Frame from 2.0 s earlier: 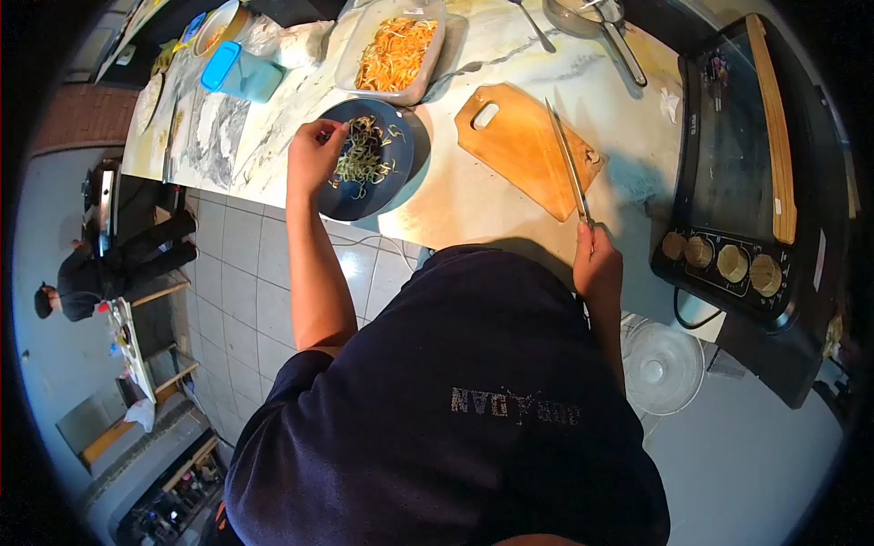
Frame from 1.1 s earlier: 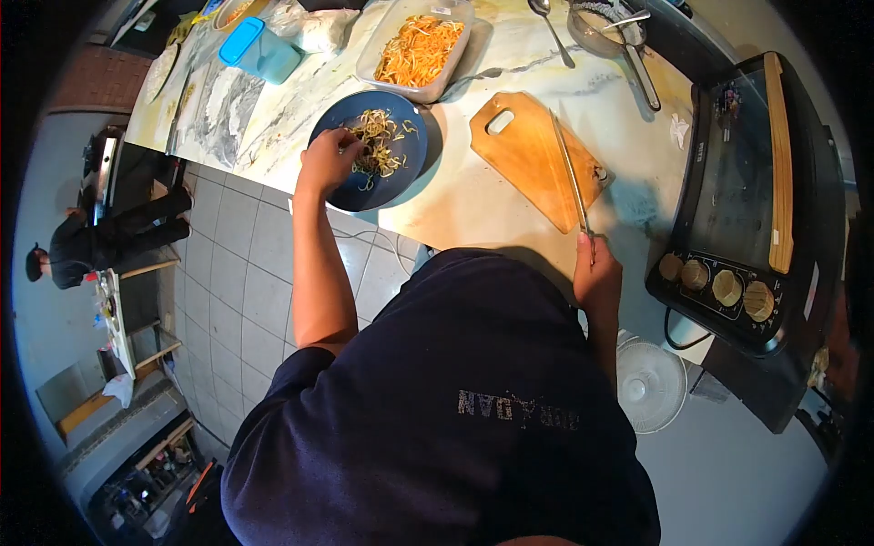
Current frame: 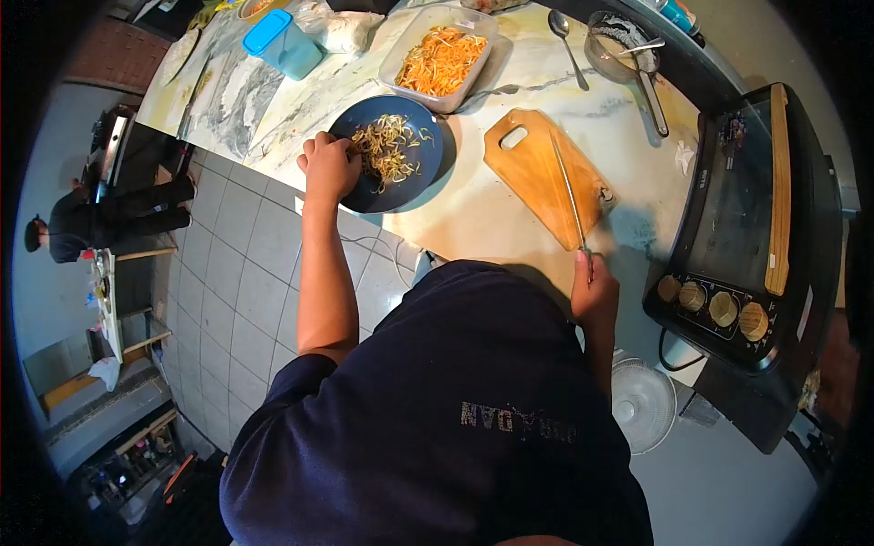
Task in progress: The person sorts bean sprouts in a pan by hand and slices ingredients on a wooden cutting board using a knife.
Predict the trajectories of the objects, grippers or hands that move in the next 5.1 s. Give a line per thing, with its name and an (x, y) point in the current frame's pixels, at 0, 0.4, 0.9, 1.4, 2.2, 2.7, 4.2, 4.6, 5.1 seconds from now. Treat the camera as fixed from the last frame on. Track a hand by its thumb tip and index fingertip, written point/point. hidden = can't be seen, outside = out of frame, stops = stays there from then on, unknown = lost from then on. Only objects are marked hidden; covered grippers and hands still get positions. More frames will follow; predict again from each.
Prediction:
long kitchen knife: (574, 203) (572, 205) (572, 207) (573, 207) (578, 206) (579, 206) (557, 210) (560, 210) (617, 243)
bean sprout: hidden hidden hidden hidden hidden (387, 106) (527, 167) (524, 165) hidden
left hand: (354, 155)/(352, 144) (346, 139)/(343, 138) (348, 133)/(352, 128) (352, 137)/(350, 139) (374, 122)/(373, 120) (386, 105)/(388, 106) (526, 168)/(524, 161) (522, 165)/(517, 160) (416, 49)/(404, 44)
right hand: (581, 250)/(582, 263) (581, 251)/(582, 264) (579, 251)/(581, 264) (580, 251)/(581, 265) (584, 252)/(586, 265) (585, 252)/(586, 267) (565, 250)/(572, 263) (570, 251)/(577, 266) (618, 286)/(610, 298)

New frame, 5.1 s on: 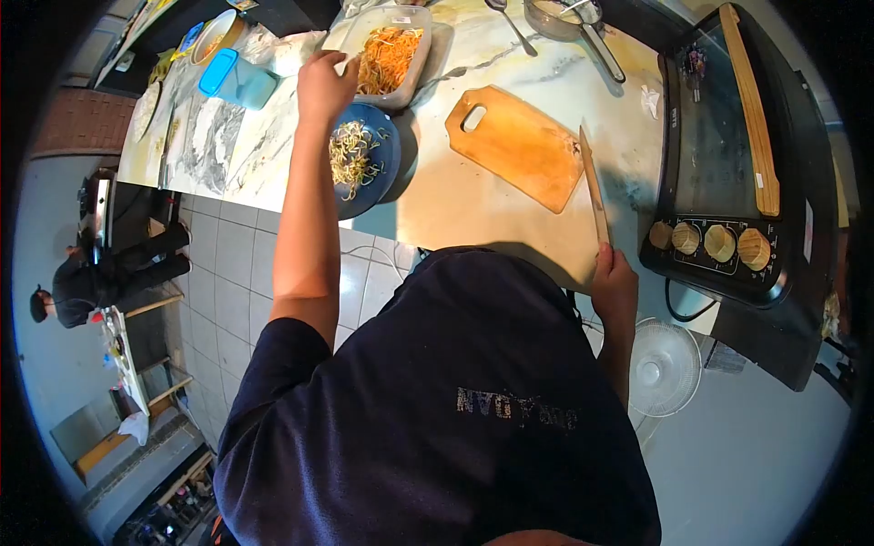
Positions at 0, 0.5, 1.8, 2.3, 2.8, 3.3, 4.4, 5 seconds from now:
long kitchen knife: (597, 199) (575, 179) (561, 177) (560, 176) (562, 177) (557, 177) stops
left hand: (355, 55)/(344, 53) (342, 127)/(334, 124) (322, 124)/(322, 131) (330, 133)/(318, 124) (335, 131)/(332, 129) (326, 141)/(318, 140) (353, 133)/(348, 133) (332, 130)/(332, 135)
right hand: (605, 242)/(601, 256) (588, 231)/(581, 243) (578, 226)/(577, 239) (576, 224)/(575, 238) (577, 225)/(576, 240) (572, 224)/(574, 240) stops

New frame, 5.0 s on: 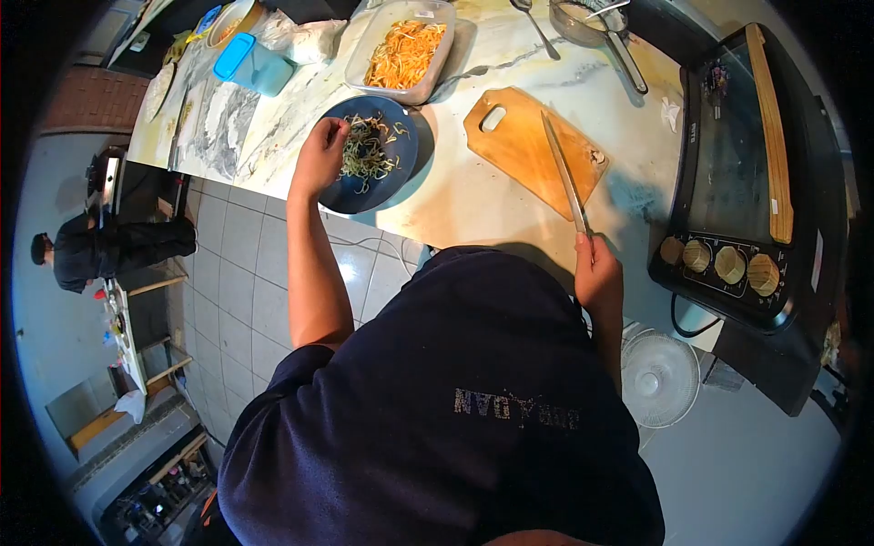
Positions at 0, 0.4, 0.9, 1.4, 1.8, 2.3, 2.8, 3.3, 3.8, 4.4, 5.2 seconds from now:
long kitchen knife: (568, 186) (570, 182) (571, 182) (559, 186) (553, 182) (553, 184) (595, 213) (589, 204) (609, 196) (603, 195) (589, 191)
bean sprout: hidden (355, 124) (509, 132) (521, 147) (519, 144) (518, 145) (486, 126) (380, 54) hidden hidden hidden
left hand: (348, 121)/(347, 127) (354, 122)/(357, 127) (496, 132)/(496, 129) (518, 153)/(512, 144) (516, 146)/(509, 144) (513, 147)/(507, 142) (481, 132)/(477, 130) (377, 51)/(372, 53) (354, 102)/(341, 98) (347, 128)/(342, 128) (357, 154)/(356, 145)
right hand: (581, 233)/(582, 248) (583, 234)/(584, 247) (585, 232)/(586, 247) (576, 233)/(576, 245) (573, 229)/(576, 241) (567, 225)/(576, 236) (595, 255)/(597, 269) (596, 247)/(594, 259) (615, 241)/(611, 253) (599, 242)/(606, 254) (585, 241)/(595, 247)

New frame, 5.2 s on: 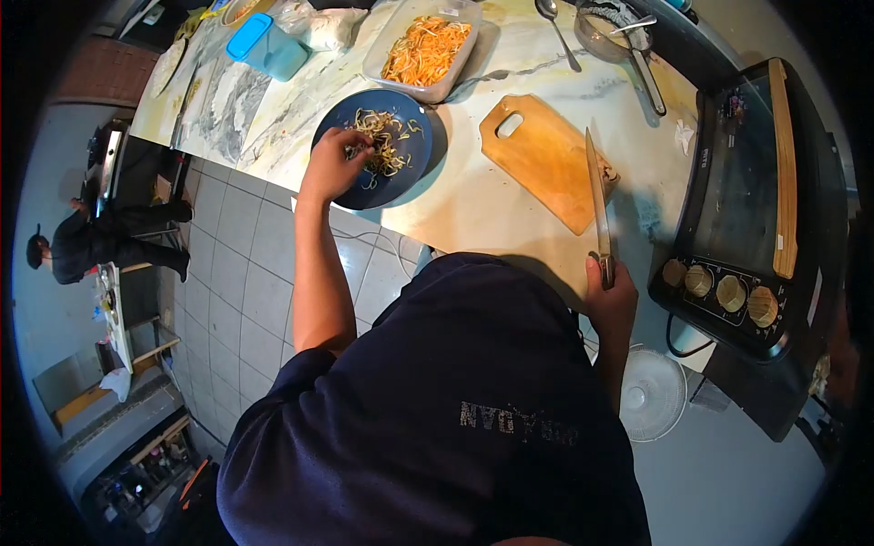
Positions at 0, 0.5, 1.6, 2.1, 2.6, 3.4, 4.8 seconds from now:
bean sprout: hidden hidden hidden hidden hidden (348, 140) (411, 126)
left hand: (368, 149)/(368, 139) (367, 137)/(363, 141) (361, 135)/(362, 135) (367, 152)/(362, 146) (351, 146)/(347, 145) (349, 137)/(349, 137) (389, 116)/(407, 109)

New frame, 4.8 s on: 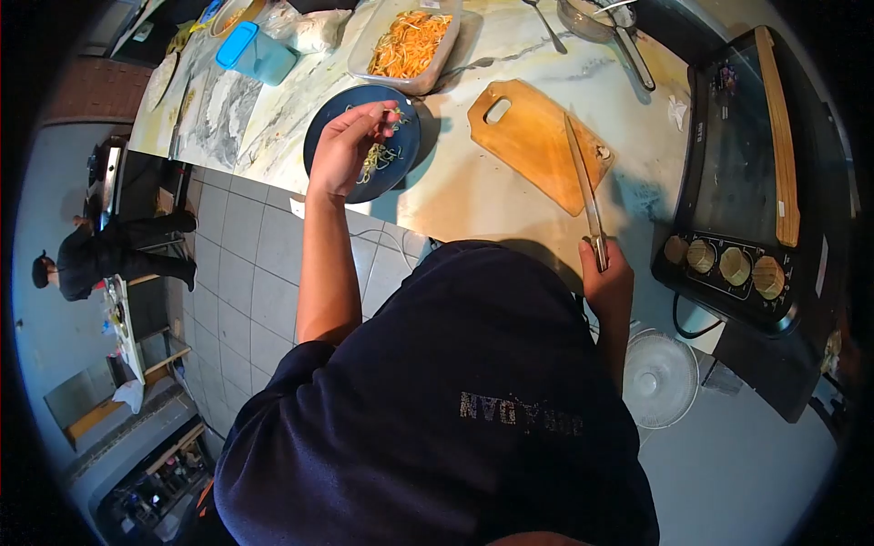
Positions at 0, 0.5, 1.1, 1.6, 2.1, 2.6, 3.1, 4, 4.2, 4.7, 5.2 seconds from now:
long kitchen knife: (587, 191) (594, 195) (558, 185) (552, 182) (551, 179) (555, 184) (590, 204) (609, 192) (589, 175) (592, 188) (594, 200)
wooden cutting board: (539, 145) (539, 145) (539, 145) (539, 145) (539, 145) (539, 145) (539, 145) (571, 144) (570, 144) (557, 150) (544, 155)
bean sprout: (396, 117) (544, 135) (520, 141) (520, 140) (519, 138) hidden hidden hidden hidden hidden hidden
left hand: (374, 109)/(391, 101) (535, 132)/(537, 128) (519, 140)/(516, 135) (517, 137)/(513, 134) (518, 136)/(514, 133) (511, 138)/(507, 131) (445, 77)/(439, 71) (530, 148)/(526, 128) (538, 155)/(534, 124) (522, 167)/(516, 136) (506, 172)/(502, 139)
right hand: (586, 241)/(592, 247) (591, 243)/(596, 249) (573, 231)/(575, 239) (565, 229)/(568, 239) (563, 225)/(573, 236) (567, 230)/(580, 241) (595, 252)/(599, 264) (608, 245)/(608, 249) (592, 220)/(598, 227) (596, 239)/(600, 239) (599, 253)/(599, 253)

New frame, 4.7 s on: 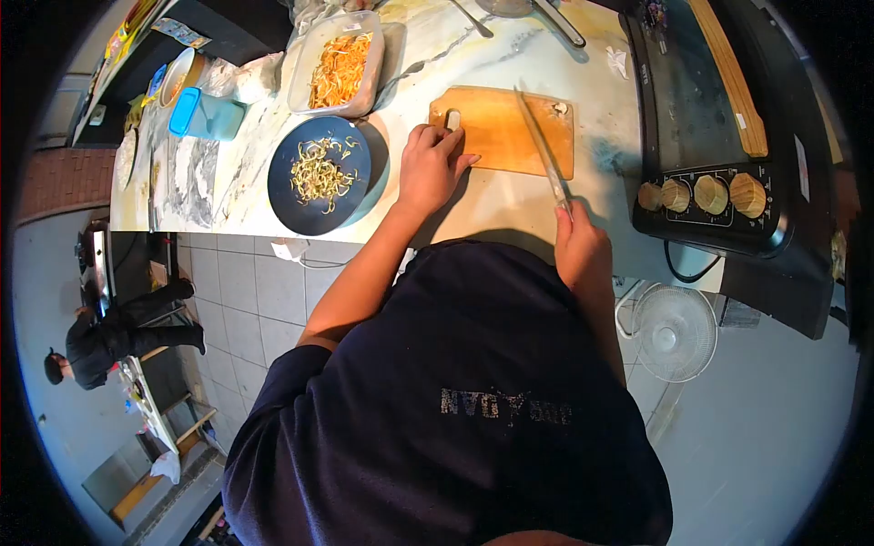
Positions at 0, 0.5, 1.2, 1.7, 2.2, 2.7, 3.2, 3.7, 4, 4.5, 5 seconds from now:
long kitchen knife: (546, 158) (551, 169) (537, 156) (539, 142) (529, 141) (528, 138) (530, 140) (526, 141) stops
left hand: (474, 157)/(460, 129) (459, 166)/(447, 135) (331, 182)/(321, 169) (308, 169)/(304, 166) (298, 170)/(303, 168) (297, 166)/(301, 166) (297, 173)/(295, 169) (303, 179)/(297, 167) (315, 186)/(315, 165) (301, 185)/(300, 178) (290, 178)/(287, 168)
right hand: (563, 207)/(568, 206) (570, 220)/(571, 220) (556, 209)/(557, 205) (560, 193)/(560, 189) (554, 188)/(553, 186) stops

